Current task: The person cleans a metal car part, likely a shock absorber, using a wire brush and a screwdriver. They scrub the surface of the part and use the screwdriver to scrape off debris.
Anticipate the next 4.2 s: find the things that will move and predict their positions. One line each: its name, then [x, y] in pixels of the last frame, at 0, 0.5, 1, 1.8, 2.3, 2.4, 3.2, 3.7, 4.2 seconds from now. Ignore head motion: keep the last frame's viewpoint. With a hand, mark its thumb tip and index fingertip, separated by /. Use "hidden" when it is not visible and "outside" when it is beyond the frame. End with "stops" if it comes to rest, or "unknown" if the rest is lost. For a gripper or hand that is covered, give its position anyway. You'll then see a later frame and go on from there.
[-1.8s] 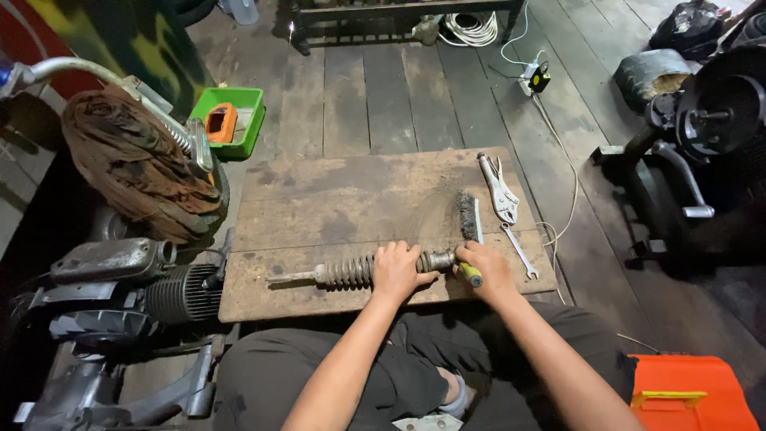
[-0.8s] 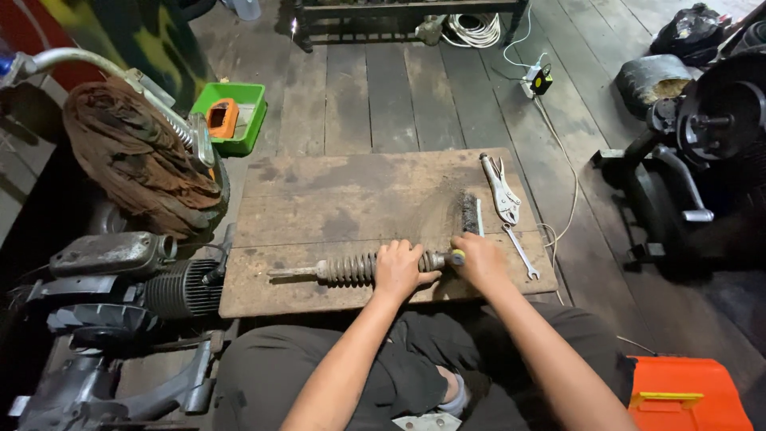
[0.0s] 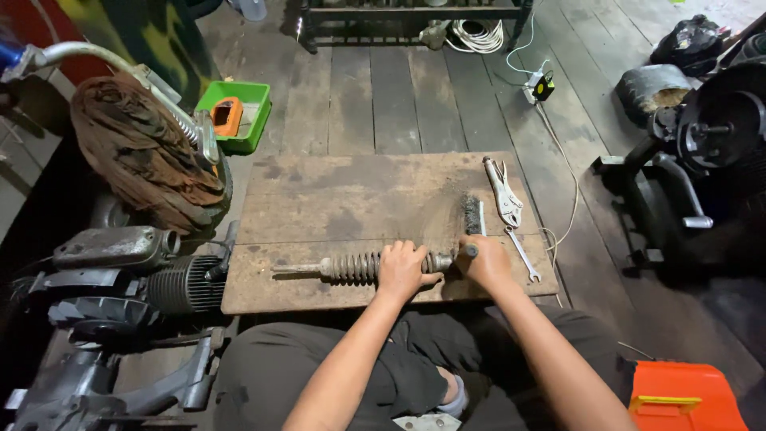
yellow-green handled screwdriver: [468, 251] [452, 261] [450, 257] [493, 258] [469, 274] [466, 278] [458, 275] [460, 267] [462, 267]
right hand: [461, 257]/[461, 251] [458, 262]/[456, 256] [458, 264]/[456, 254] [468, 258]/[472, 256] [466, 272]/[467, 258] [469, 271]/[470, 266] [467, 270]/[465, 266] [467, 260]/[464, 258] [470, 265]/[465, 261]

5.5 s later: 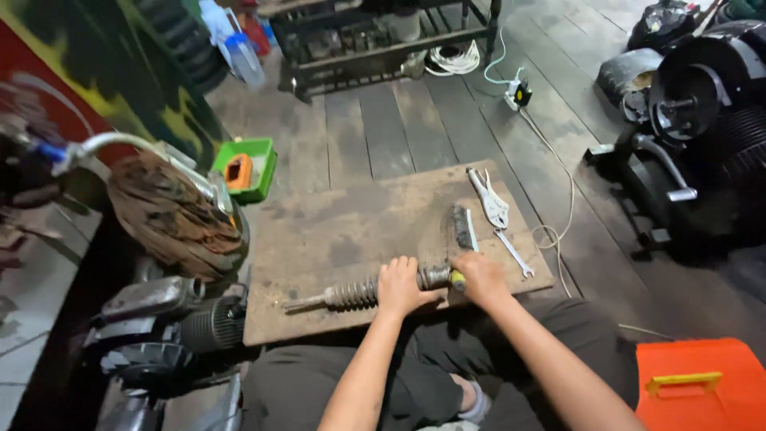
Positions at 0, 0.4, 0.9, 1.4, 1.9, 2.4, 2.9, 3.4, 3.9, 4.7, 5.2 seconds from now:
yellow-green handled screwdriver: [456, 278] [441, 283] [442, 271] [431, 271] [439, 281] [431, 283] [443, 284] [444, 296] [447, 296] stops
right hand: [462, 274]/[453, 268] [449, 270]/[448, 270] [457, 274]/[453, 271] [450, 269]/[450, 272] [453, 275]/[450, 280] [451, 276]/[447, 279] [459, 278]/[449, 276] [454, 289]/[451, 279] [456, 292]/[453, 278] stops

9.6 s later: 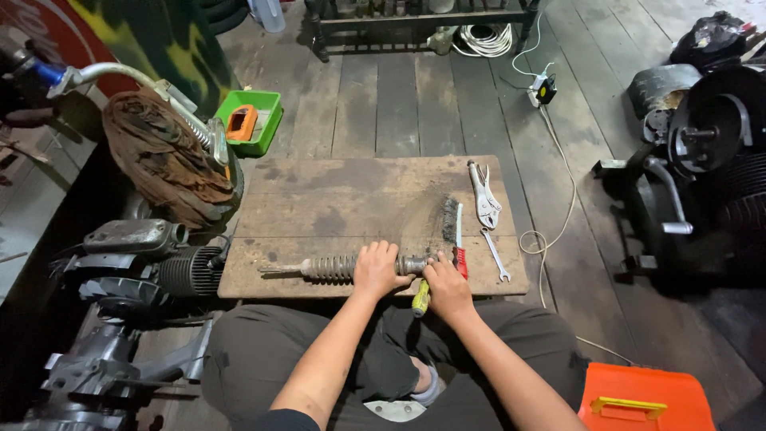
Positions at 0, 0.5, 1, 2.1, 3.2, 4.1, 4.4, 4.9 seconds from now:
metal shock absorber with coil spring: [348, 267] [349, 267] [349, 267] [349, 268] [351, 267] [349, 263] [349, 262] [357, 251]
yellow-green handled screwdriver: [423, 292] [424, 292] [423, 294] [412, 271] [420, 268] [409, 222] [409, 222] [474, 239]
left hand: [408, 277]/[392, 256] [408, 278]/[393, 255] [408, 277]/[392, 256] [407, 266]/[394, 255] [412, 276]/[395, 254] [411, 273]/[395, 249] [409, 275]/[395, 249] [421, 266]/[399, 244]
right hand: [423, 278]/[426, 271] [422, 277]/[427, 272] [425, 278]/[427, 274] [429, 267]/[421, 262] [431, 272]/[427, 260] [421, 245]/[423, 241] [419, 242]/[421, 238] [440, 232]/[444, 226]

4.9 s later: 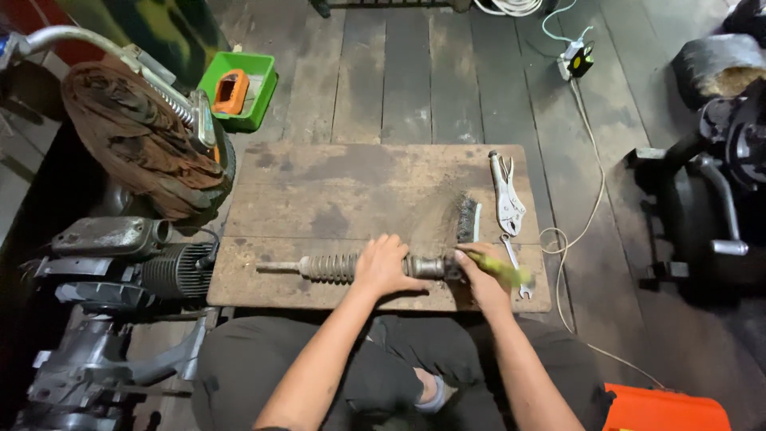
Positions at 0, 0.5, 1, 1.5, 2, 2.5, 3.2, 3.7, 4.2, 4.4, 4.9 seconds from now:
metal shock absorber with coil spring: [357, 267] [359, 236] stops
yellow-green handled screwdriver: [493, 265] [483, 272] [447, 261] [433, 265] [424, 260] [417, 260] [421, 259] [422, 260] [428, 264] [429, 266] [494, 239]
left hand: [429, 288]/[405, 258] [416, 215]/[403, 215] [423, 224]/[407, 225] stops
right hand: [453, 254]/[458, 245] [457, 265]/[463, 256] [441, 262]/[445, 250] [438, 263]/[438, 255] [434, 261]/[438, 257] [435, 260]/[438, 255] [438, 257]/[441, 257] [438, 256]/[442, 257] [441, 253]/[442, 251] [439, 258]/[441, 256] [480, 249]/[494, 267]

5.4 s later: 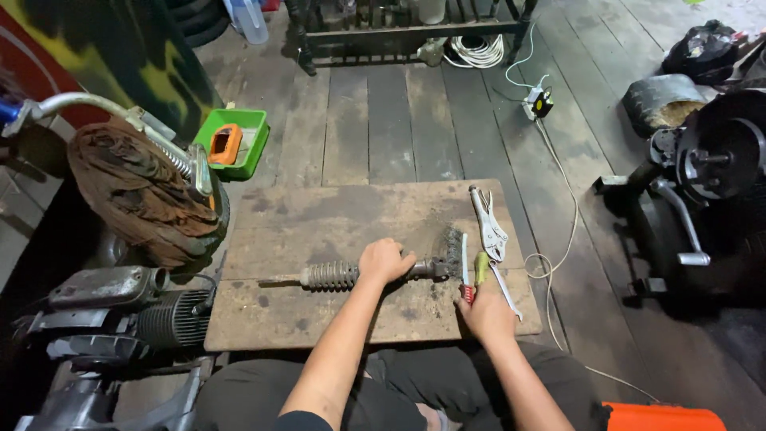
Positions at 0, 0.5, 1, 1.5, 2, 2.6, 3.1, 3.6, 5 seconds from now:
red-handled wire brush: [464, 273] [472, 277] [444, 270] [442, 268] [435, 263] [435, 261] [437, 253] [436, 261] [435, 263]
right hand: [453, 301]/[475, 298] [465, 304]/[470, 297] [447, 303]/[452, 274] [444, 302]/[441, 271] [436, 293]/[435, 266] [438, 295]/[435, 266] [443, 287]/[438, 258] [443, 296]/[438, 267] [441, 302]/[436, 270]

